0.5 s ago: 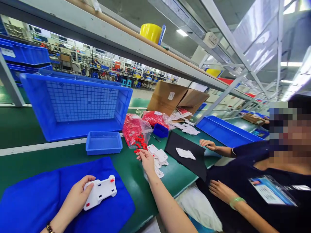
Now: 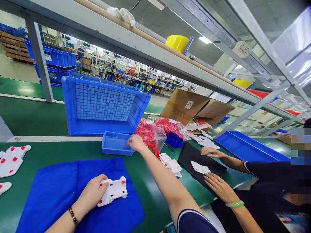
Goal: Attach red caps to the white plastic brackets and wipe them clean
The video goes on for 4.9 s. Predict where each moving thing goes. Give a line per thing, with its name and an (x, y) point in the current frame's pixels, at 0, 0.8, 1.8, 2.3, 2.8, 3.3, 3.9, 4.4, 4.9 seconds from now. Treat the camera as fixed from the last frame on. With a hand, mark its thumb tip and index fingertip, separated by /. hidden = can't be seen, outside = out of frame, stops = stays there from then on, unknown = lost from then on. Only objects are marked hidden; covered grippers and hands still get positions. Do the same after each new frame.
white plastic bracket: (112, 191) (111, 184) (111, 184) (110, 167) (104, 166) (105, 167) (110, 169) (115, 178) (116, 192)
small red cap: (128, 144) (126, 144) (129, 153) (129, 152) (114, 165) (112, 168) (113, 173) hidden hidden
left hand: (107, 182)/(109, 183) (105, 181)/(106, 181) (102, 193)/(110, 173) (105, 175)/(108, 174) (107, 173)/(106, 167) (107, 174)/(107, 170) (107, 180)/(111, 180) (103, 188)/(109, 180) (109, 204)/(113, 192)
right hand: (129, 144)/(128, 144) (127, 143)/(126, 144) (132, 154)/(130, 154) (132, 153)/(130, 153) (118, 165)/(117, 167) (115, 169)/(115, 170) (114, 170)/(117, 175) (127, 160)/(125, 162) (121, 201)/(118, 187)

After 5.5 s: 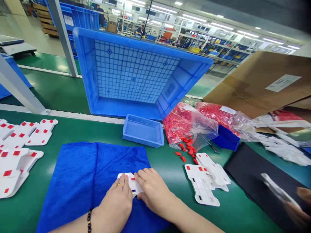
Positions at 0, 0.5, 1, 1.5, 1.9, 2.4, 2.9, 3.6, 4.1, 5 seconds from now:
white plastic bracket: (132, 184) (133, 184) (135, 183) (134, 174) (125, 178) (124, 181) (123, 182) (124, 180) (124, 183) (125, 187)
small red cap: (133, 179) (134, 179) (132, 177) (127, 180) (121, 183) (120, 186) (119, 188) (120, 185) (120, 188) (121, 193)
small red cap: hidden hidden hidden hidden (173, 145) (149, 131) (146, 133) (128, 175) (126, 177) (127, 180)
left hand: (125, 194)/(131, 183) (126, 194)/(130, 182) (124, 194)/(131, 180) (121, 175)/(125, 177) (118, 166)/(119, 167) (116, 169)/(119, 170) (117, 169)/(115, 172) (119, 167)/(117, 171) (120, 169)/(119, 174) (121, 173)/(121, 179)
right hand: (139, 194)/(134, 178) (138, 195)/(134, 178) (163, 159)/(159, 158) (180, 153)/(177, 151) (172, 147)/(171, 144) (151, 133)/(149, 133) (148, 131)/(147, 132) (132, 173)/(130, 178) (132, 176)/(131, 181) (128, 177)/(131, 183)

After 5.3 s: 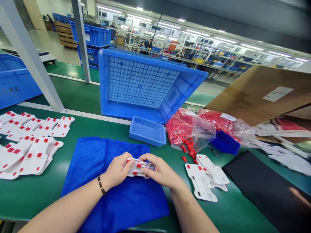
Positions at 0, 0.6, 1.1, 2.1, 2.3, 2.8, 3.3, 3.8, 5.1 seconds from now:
white plastic bracket: (139, 168) (145, 181) (145, 182) (146, 182) (149, 172) (136, 163) (135, 165) stops
small red cap: (135, 173) (146, 175) (145, 176) (145, 175) (142, 173) (135, 167) (133, 169) (133, 169) (130, 169)
small red cap: (139, 165) (143, 177) (146, 186) (145, 185) (145, 168) (136, 158) (134, 160) stops
small red cap: hidden hidden hidden hidden hidden hidden (183, 140) (167, 130) (150, 135)
left hand: (132, 161)/(133, 164) (139, 194)/(143, 171) (138, 191)/(142, 176) (137, 189)/(141, 176) (137, 174)/(139, 173) (132, 157)/(130, 160) (130, 158)/(129, 160) (129, 158)/(129, 160) (127, 157)/(127, 158)
right hand: (141, 168)/(138, 161) (147, 187)/(144, 169) (150, 192)/(150, 179) (158, 167)/(157, 162) (183, 145)/(180, 145) (180, 143)/(181, 141) (180, 144)/(182, 143) (170, 132)/(167, 130) (152, 135)/(151, 135)

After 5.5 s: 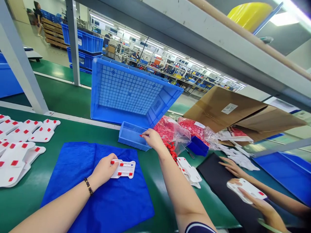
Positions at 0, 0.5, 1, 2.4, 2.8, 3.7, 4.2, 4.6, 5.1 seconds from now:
white plastic bracket: (122, 169) (120, 169) (120, 171) (125, 178) (126, 179) (125, 179) (130, 169) (125, 162) (58, 140)
small red cap: (120, 173) (119, 174) (119, 175) hidden hidden (122, 173) (124, 165) (117, 160) hidden
small red cap: (121, 164) (120, 163) (121, 164) (122, 181) (123, 183) (122, 182) (126, 172) (121, 166) hidden
small red cap: (141, 135) (131, 163) (130, 165) (134, 182) (134, 182) (134, 182) (139, 168) (132, 159) hidden
left hand: (117, 161)/(118, 163) (116, 160)/(117, 163) (116, 160)/(118, 164) (121, 187)/(123, 173) (121, 186)/(124, 176) (118, 189)/(125, 165) (123, 181)/(125, 157) (121, 176)/(118, 152) (69, 143)/(54, 130)
right hand: (143, 136)/(142, 136) (134, 162)/(133, 164) (133, 164)/(132, 167) (136, 188)/(134, 175) (136, 188)/(134, 176) (137, 171)/(133, 164) (137, 157)/(134, 157) (135, 159)/(133, 161) (135, 158)/(133, 161)

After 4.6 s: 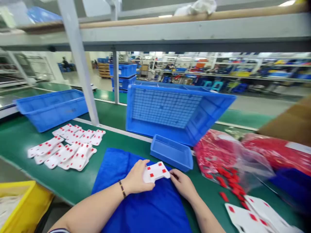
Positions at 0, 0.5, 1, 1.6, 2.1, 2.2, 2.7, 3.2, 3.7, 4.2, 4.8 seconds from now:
white plastic bracket: (156, 172) (105, 141) (108, 136) stops
white plastic bracket: (248, 221) (248, 221) (248, 221) (248, 220) (200, 172) (172, 166) (159, 166) (157, 168) (158, 169) (159, 174) (162, 184)
small red cap: hidden hidden hidden hidden hidden hidden hidden hidden (212, 175) (210, 164) (209, 169)
left hand: (152, 186)/(150, 161) (112, 145)/(104, 135) (162, 159)/(157, 148) (162, 168)/(155, 172) (165, 168)/(167, 178) (160, 161)/(168, 174) (162, 165)/(162, 160) (161, 170)/(160, 162) (160, 170)/(158, 163) (161, 167)/(161, 166) (161, 194)/(164, 183)
right hand: (169, 174)/(167, 176) (169, 173)/(167, 176) (172, 169)/(170, 169) (240, 210)/(254, 211) (209, 184)/(205, 181) (189, 177)/(184, 173) (214, 169)/(213, 167) (217, 183)/(221, 182) (216, 179)/(213, 173) (211, 171)/(211, 165) (207, 171)/(205, 168)

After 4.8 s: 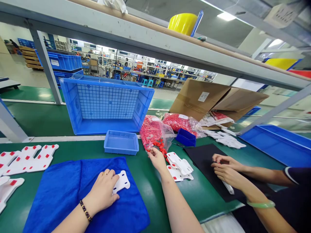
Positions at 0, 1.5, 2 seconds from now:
white plastic bracket: (118, 183) (107, 174) (107, 174)
small red cap: (149, 150) (131, 142) (128, 152)
left hand: (117, 194)/(120, 181) (110, 168)/(111, 164) (108, 165)/(110, 164)
right hand: (149, 153)/(148, 151) (131, 143)/(130, 144) (130, 152)/(130, 154)

